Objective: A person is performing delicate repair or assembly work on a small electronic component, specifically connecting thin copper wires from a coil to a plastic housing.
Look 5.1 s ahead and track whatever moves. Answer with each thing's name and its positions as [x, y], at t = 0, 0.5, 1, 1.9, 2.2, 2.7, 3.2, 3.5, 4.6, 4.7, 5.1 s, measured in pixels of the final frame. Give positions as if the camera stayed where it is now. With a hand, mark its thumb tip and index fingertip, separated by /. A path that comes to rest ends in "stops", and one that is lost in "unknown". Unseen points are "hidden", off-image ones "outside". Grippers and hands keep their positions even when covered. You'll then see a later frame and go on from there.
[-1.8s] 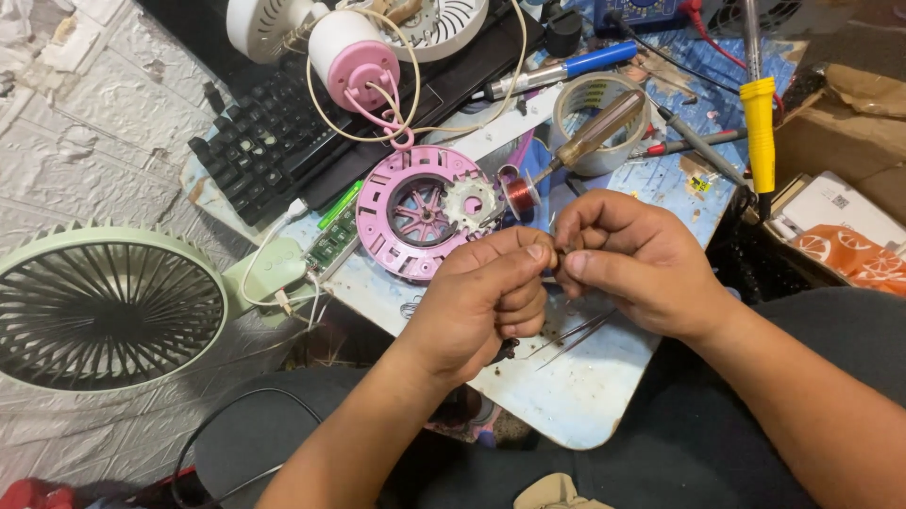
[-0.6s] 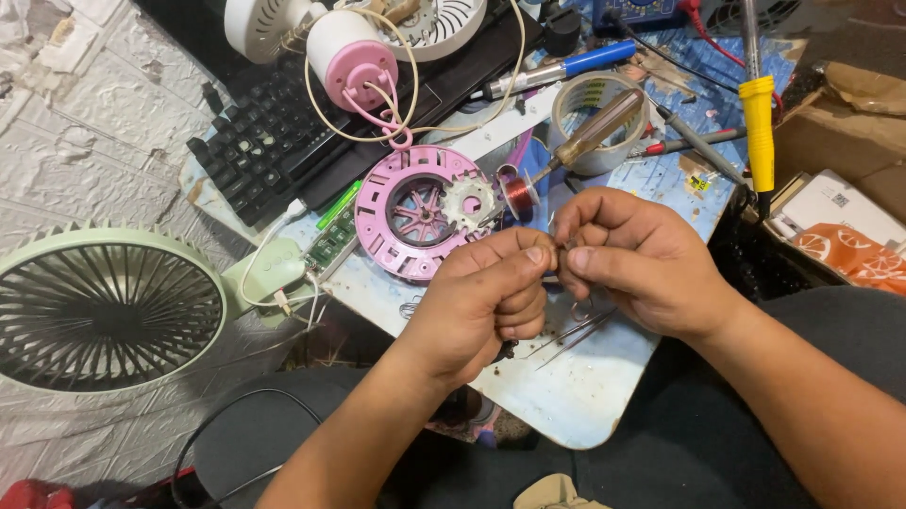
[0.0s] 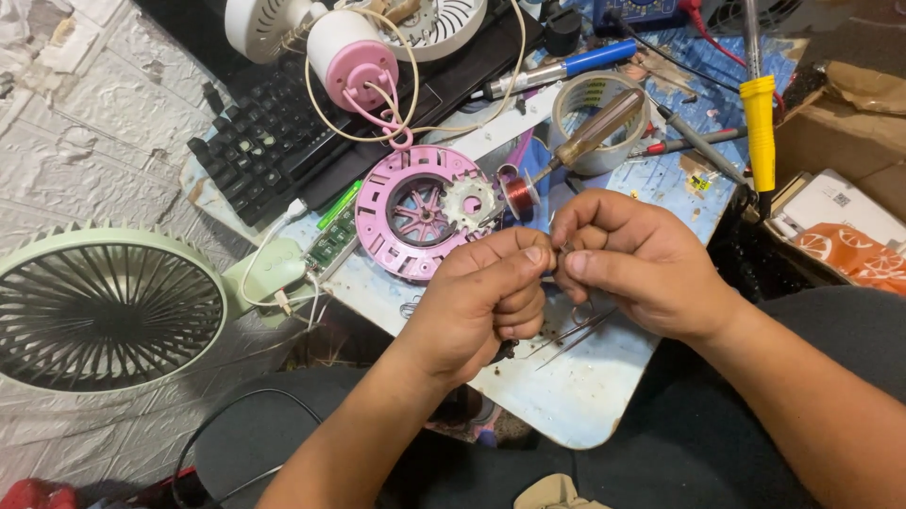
small pink-handled scissors: [578, 286] [584, 286] [583, 284] [589, 283] [583, 288] [588, 287] [589, 284] [589, 287] [615, 263] stops
thin copper wire: [555, 254] [554, 253] [555, 252] [554, 250] [555, 252] [553, 250] [555, 250] [555, 251] [501, 230] [500, 235] [495, 246]
left hand: [539, 254]/[543, 272] [540, 255]/[544, 269] [540, 256]/[542, 272] [536, 254]/[542, 267] [537, 256]/[543, 269] [535, 255]/[545, 264] [539, 256]/[547, 265] [536, 254]/[544, 264] [493, 234]/[499, 245] [491, 240]/[500, 246] [481, 243]/[498, 229]
right hand: [570, 263]/[558, 246] [577, 262]/[554, 226] [577, 256]/[566, 241] [582, 252]/[562, 227] [574, 258]/[562, 247] [580, 255]/[552, 229] [582, 251]/[566, 237] [578, 259]/[558, 235] [600, 224]/[593, 208] [595, 234]/[591, 218] [596, 233]/[589, 226]

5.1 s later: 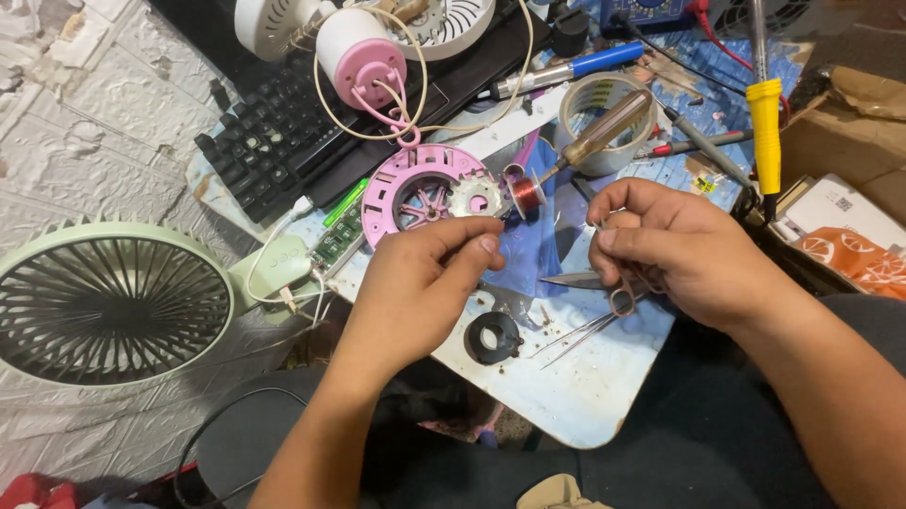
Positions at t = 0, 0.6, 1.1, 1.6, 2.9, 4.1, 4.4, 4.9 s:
small pink-handled scissors: [620, 270] [631, 264] [625, 300] [615, 331] [583, 326] [592, 312] [590, 316] [584, 315]
thin copper wire: [501, 246] hidden hidden [548, 319] [552, 300] [549, 294] [547, 293] [550, 285]
left hand: [487, 242]/[504, 229] [540, 314]/[508, 319] [539, 312]/[528, 318] [539, 313]/[532, 324] [542, 304]/[540, 302] [529, 298]/[533, 311] [536, 298]/[530, 306] [538, 297]/[534, 301]
right hand: [601, 234]/[594, 227] [616, 227]/[611, 215] [601, 280]/[590, 275] [584, 321]/[573, 313] [561, 310]/[554, 306] [573, 288]/[558, 274] [576, 297]/[562, 269] [564, 294]/[552, 283]

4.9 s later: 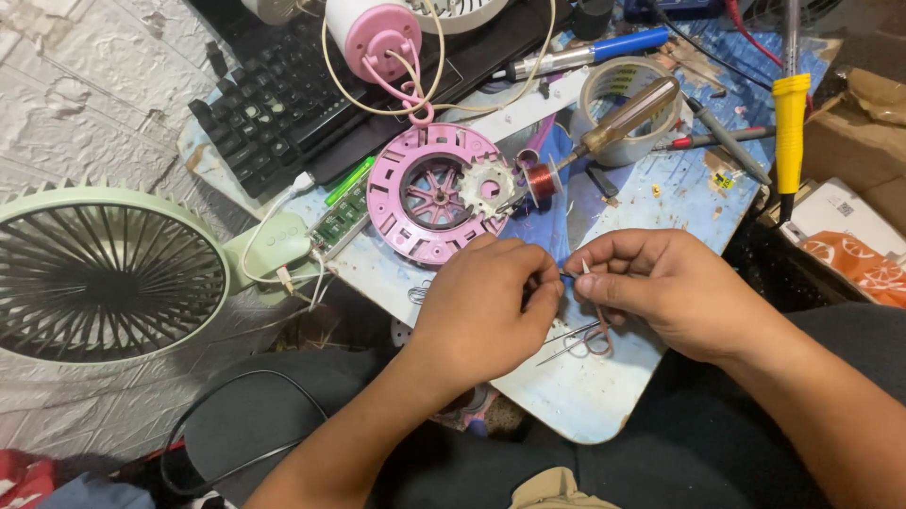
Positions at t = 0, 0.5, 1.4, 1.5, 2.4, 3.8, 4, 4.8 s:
right hand: [577, 286]/[564, 274] [578, 284]/[567, 277] [590, 273]/[585, 266] [589, 279]/[592, 274] [578, 281]/[569, 272] [575, 282]/[563, 267] [582, 278]/[578, 268] [588, 274]/[580, 255]

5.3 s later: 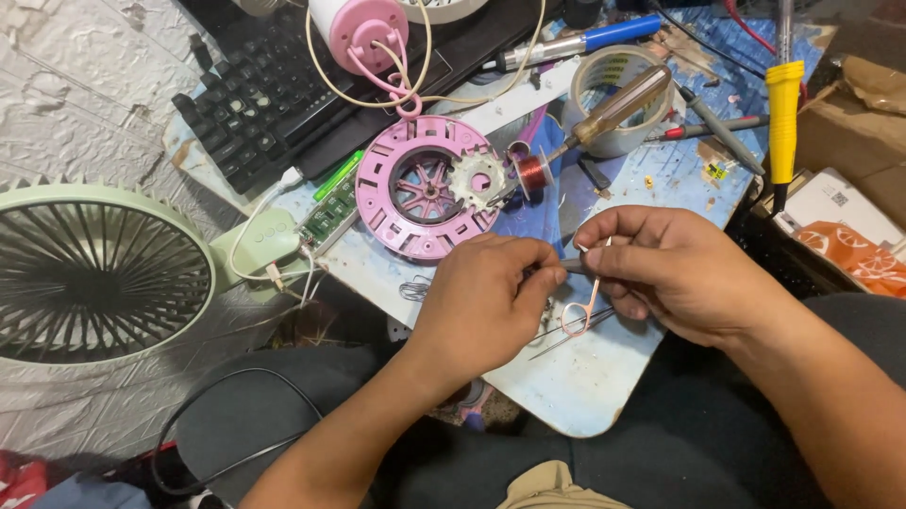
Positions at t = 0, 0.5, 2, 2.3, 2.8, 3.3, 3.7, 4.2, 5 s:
small pink-handled scissors: [593, 287] [596, 298] [606, 275] [593, 278] [585, 276] [584, 276] [587, 276] [598, 269] [596, 298]
left hand: [559, 270]/[551, 287] [559, 269]/[549, 288] [558, 269]/[552, 285] [560, 269]/[549, 291] [564, 281]/[555, 287] [575, 279]/[566, 267] [572, 265]/[569, 265] [558, 261]/[555, 272] [559, 263]/[566, 262]
right hand: [586, 261]/[582, 249] [587, 270]/[568, 249] [599, 245]/[587, 225] [592, 259]/[576, 241] [586, 261]/[576, 260] [592, 263]/[582, 262] [591, 260]/[583, 260] [609, 233]/[596, 227] [577, 263]/[563, 247]

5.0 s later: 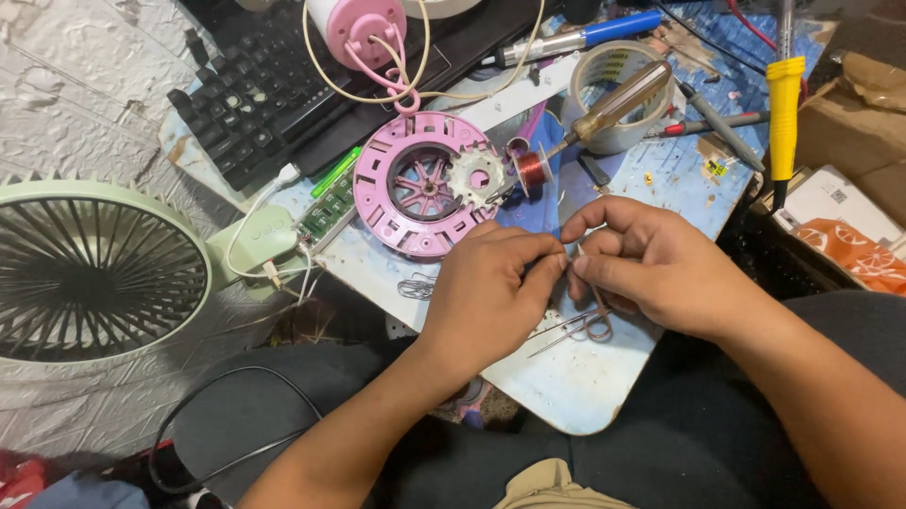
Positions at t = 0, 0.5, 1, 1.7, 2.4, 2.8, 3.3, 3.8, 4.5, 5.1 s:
left hand: [557, 261]/[565, 260] [559, 261]/[563, 262] [560, 263]/[563, 270] [557, 259]/[553, 274] [555, 262]/[550, 280] [557, 262]/[555, 276] [556, 262]/[549, 283] [558, 261]/[555, 278] stops
right hand: [575, 260]/[562, 244] [573, 257]/[565, 253] [575, 260]/[568, 260] [583, 259]/[589, 255] [570, 258]/[565, 254] [580, 251]/[579, 246] [570, 259]/[566, 254] [581, 251]/[577, 243] [585, 259]/[571, 249] [576, 258]/[570, 255]

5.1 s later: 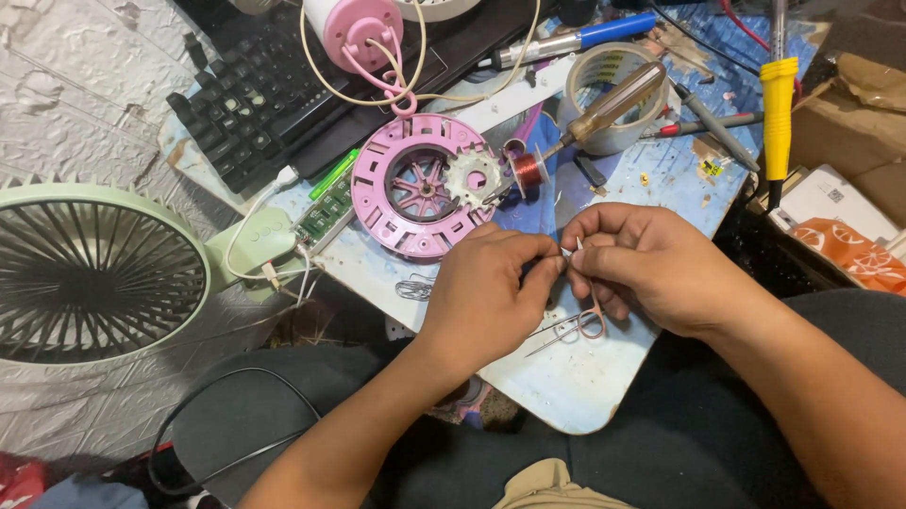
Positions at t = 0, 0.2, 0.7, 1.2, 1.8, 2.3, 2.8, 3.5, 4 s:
small pink-handled scissors: [590, 291] [595, 286] [589, 292] [592, 294] [594, 290] [593, 290] [593, 292] [641, 231] [655, 194]
right hand: [573, 256]/[567, 253] [579, 250]/[575, 245] [573, 257]/[564, 258] [572, 262]/[562, 250] [575, 251]/[563, 245] [578, 255]/[569, 251] [578, 259]/[565, 256] [631, 207]/[630, 198] [654, 189]/[648, 180]

